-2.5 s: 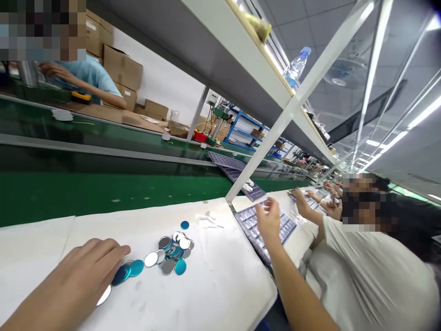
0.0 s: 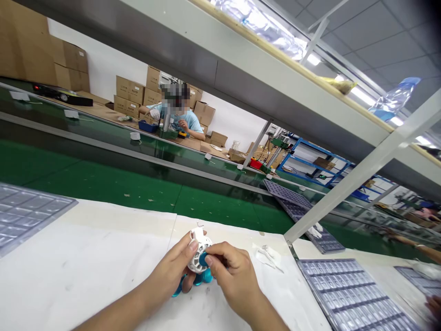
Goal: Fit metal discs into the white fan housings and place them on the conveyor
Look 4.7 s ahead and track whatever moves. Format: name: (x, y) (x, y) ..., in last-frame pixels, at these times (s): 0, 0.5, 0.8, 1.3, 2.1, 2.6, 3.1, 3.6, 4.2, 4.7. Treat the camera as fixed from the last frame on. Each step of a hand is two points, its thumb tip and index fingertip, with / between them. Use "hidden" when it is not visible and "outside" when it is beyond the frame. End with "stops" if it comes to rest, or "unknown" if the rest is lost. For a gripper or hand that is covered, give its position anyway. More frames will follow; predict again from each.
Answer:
white fan housing: (199, 252) (203, 261) (203, 260) (243, 221) (235, 226) (223, 216) (183, 202) stops
white fan housing: hidden hidden (356, 275) (356, 275) (307, 244) (174, 231) (174, 234) (187, 241) (190, 251) (191, 259)
blue metal disc: hidden hidden hidden hidden hidden hidden hidden (213, 246) (204, 254) (204, 265)
left hand: (197, 239)/(204, 234) (203, 259)/(211, 244) (204, 252)/(209, 243) (198, 245)/(199, 235) (202, 242)/(208, 247) (175, 216)/(188, 221) (176, 216)/(185, 229) (188, 225)/(197, 235) (197, 236)/(206, 235) (208, 263)/(211, 241)
right hand: (209, 258)/(205, 258) (209, 264)/(198, 239) (206, 260)/(196, 239) (224, 226)/(235, 212) (297, 243)/(320, 233) (225, 219)/(222, 221) (199, 263)/(198, 264) (216, 244)/(212, 248) (205, 253)/(207, 255) (208, 257)/(202, 237)

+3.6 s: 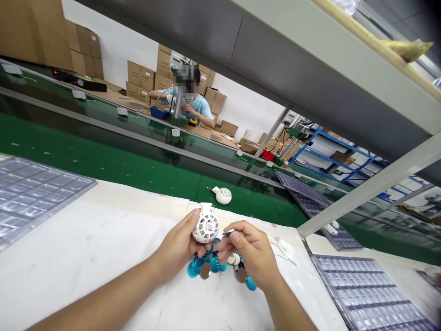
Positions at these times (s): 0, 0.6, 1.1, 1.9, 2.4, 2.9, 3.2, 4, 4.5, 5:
white fan housing: (205, 227) (211, 237) (218, 248) (263, 215) (254, 174) stops
white fan housing: hidden hidden (379, 275) (379, 275) (344, 255) (311, 234) (211, 221) (211, 229) (216, 237) (217, 240)
blue metal disc: (228, 234) (218, 240) (219, 252) (237, 214) hidden hidden hidden hidden hidden hidden
blue metal disc: hidden hidden hidden hidden hidden hidden hidden (232, 239) (218, 248) (219, 246)
left hand: (202, 211)/(211, 222) (211, 222)/(219, 222) (225, 250)/(226, 229) (217, 224)/(215, 214) (214, 228)/(211, 231) (219, 232)/(219, 244) (202, 210)/(215, 217) (206, 215)/(211, 225) (215, 225)/(218, 234) (216, 227)/(217, 237)
right hand: (232, 232)/(227, 235) (219, 240)/(220, 242) (225, 244)/(216, 223) (240, 211)/(243, 209) (380, 258)/(398, 263) (310, 236)/(329, 227) (219, 231)/(228, 204) (236, 242)/(233, 242) (222, 252)/(223, 252) (223, 247)/(221, 248)

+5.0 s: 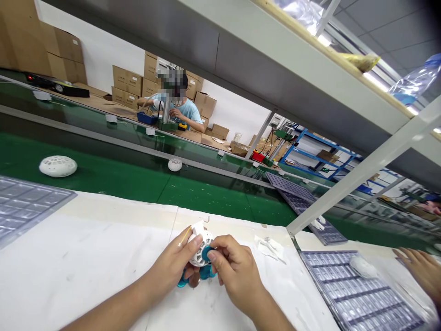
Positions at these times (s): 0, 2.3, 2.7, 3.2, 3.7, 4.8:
white fan housing: (201, 247) (199, 172) stops
white fan housing: (363, 268) (362, 260) (265, 247) (200, 243) (208, 247) (218, 267)
blue metal disc: (207, 253) (219, 173) hidden hidden hidden hidden
blue metal disc: hidden hidden hidden hidden (232, 256) (217, 274)
left hand: (202, 234)/(205, 244) (207, 242)/(206, 236) (214, 249)/(223, 252) (191, 223)/(203, 224) (200, 232)/(205, 224) (219, 267)/(215, 238)
right hand: (211, 254)/(209, 254) (365, 254)/(374, 257) (261, 263)/(280, 222) (235, 257)/(225, 254) (238, 255)/(229, 249) (221, 282)/(208, 241)

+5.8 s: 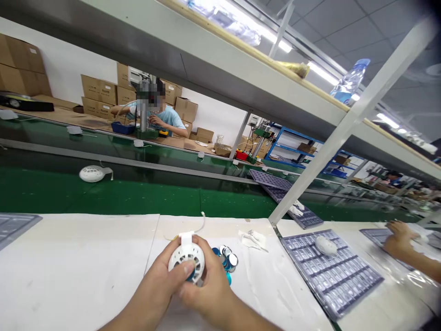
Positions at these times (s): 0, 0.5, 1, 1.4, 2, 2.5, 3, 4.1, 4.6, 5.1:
white fan housing: (187, 264) (136, 175) stops
white fan housing: (326, 246) (326, 246) (323, 231) (183, 249) (178, 251) (180, 254) (183, 260) (187, 263) (145, 207) (114, 165)
white fan housing: hidden hidden hidden hidden hidden hidden hidden hidden (335, 238) (317, 227)
blue metal disc: hidden hidden hidden hidden (214, 256) (209, 250) (194, 263) (192, 267) (165, 202) (153, 172)
left hand: (191, 254)/(186, 236) (179, 236)/(180, 234) (193, 252)/(191, 253) (176, 234)/(192, 234) (176, 235)/(187, 236) (181, 240)/(193, 241) (185, 245)/(196, 244) (189, 252)/(186, 238) unknown
right hand: (172, 290)/(185, 241) (267, 218)/(271, 211) (309, 226)/(325, 223) (196, 248)/(196, 224) (216, 247)/(217, 253) (210, 244)/(214, 248) (196, 259)/(196, 263) (182, 273)/(182, 242) (290, 229)/(298, 219) (304, 221)/(315, 218)

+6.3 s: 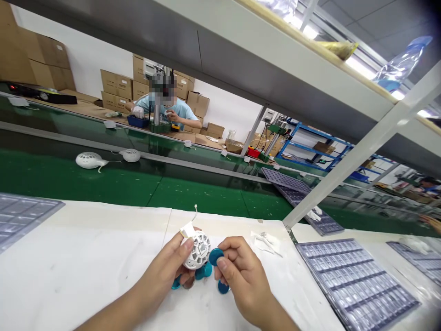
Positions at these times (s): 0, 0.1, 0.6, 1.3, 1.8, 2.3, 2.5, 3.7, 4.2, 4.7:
white fan housing: (196, 249) (198, 251) (199, 256) (200, 262) (204, 270) (208, 261) (208, 259) (187, 176) stops
blue metal disc: (216, 257) (211, 262) (207, 264) (200, 269) (203, 281) (208, 265) (207, 262) hidden hidden hidden
left hand: (193, 236)/(201, 234) (197, 239)/(203, 236) (203, 246)/(209, 244) (200, 261)/(205, 245) (206, 265)/(205, 255) (203, 245)/(212, 253) (201, 241)/(213, 247) (202, 243)/(200, 237) (211, 298)/(213, 245) (211, 282)/(214, 249)
right hand: (221, 257)/(216, 251) (216, 262)/(211, 259) (211, 263)/(204, 259) (213, 270)/(202, 242) (209, 283)/(195, 247) (202, 269)/(197, 242) (200, 266)/(197, 241) unknown

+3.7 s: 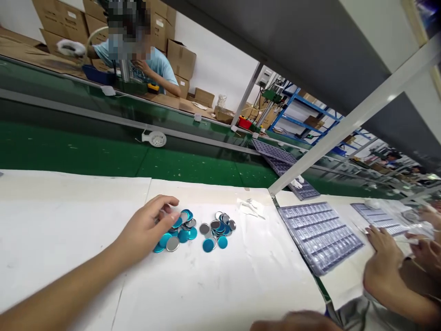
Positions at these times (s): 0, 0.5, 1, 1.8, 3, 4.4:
white fan housing: hidden hidden (323, 217) (311, 198) (160, 223) (159, 221)
blue metal disc: hidden hidden hidden hidden (228, 211) (182, 223)
left hand: (180, 211)/(178, 205) (191, 258)/(194, 213) (191, 245)/(196, 216) (184, 226)/(188, 230) (165, 202)/(177, 213) (166, 206)/(182, 208)

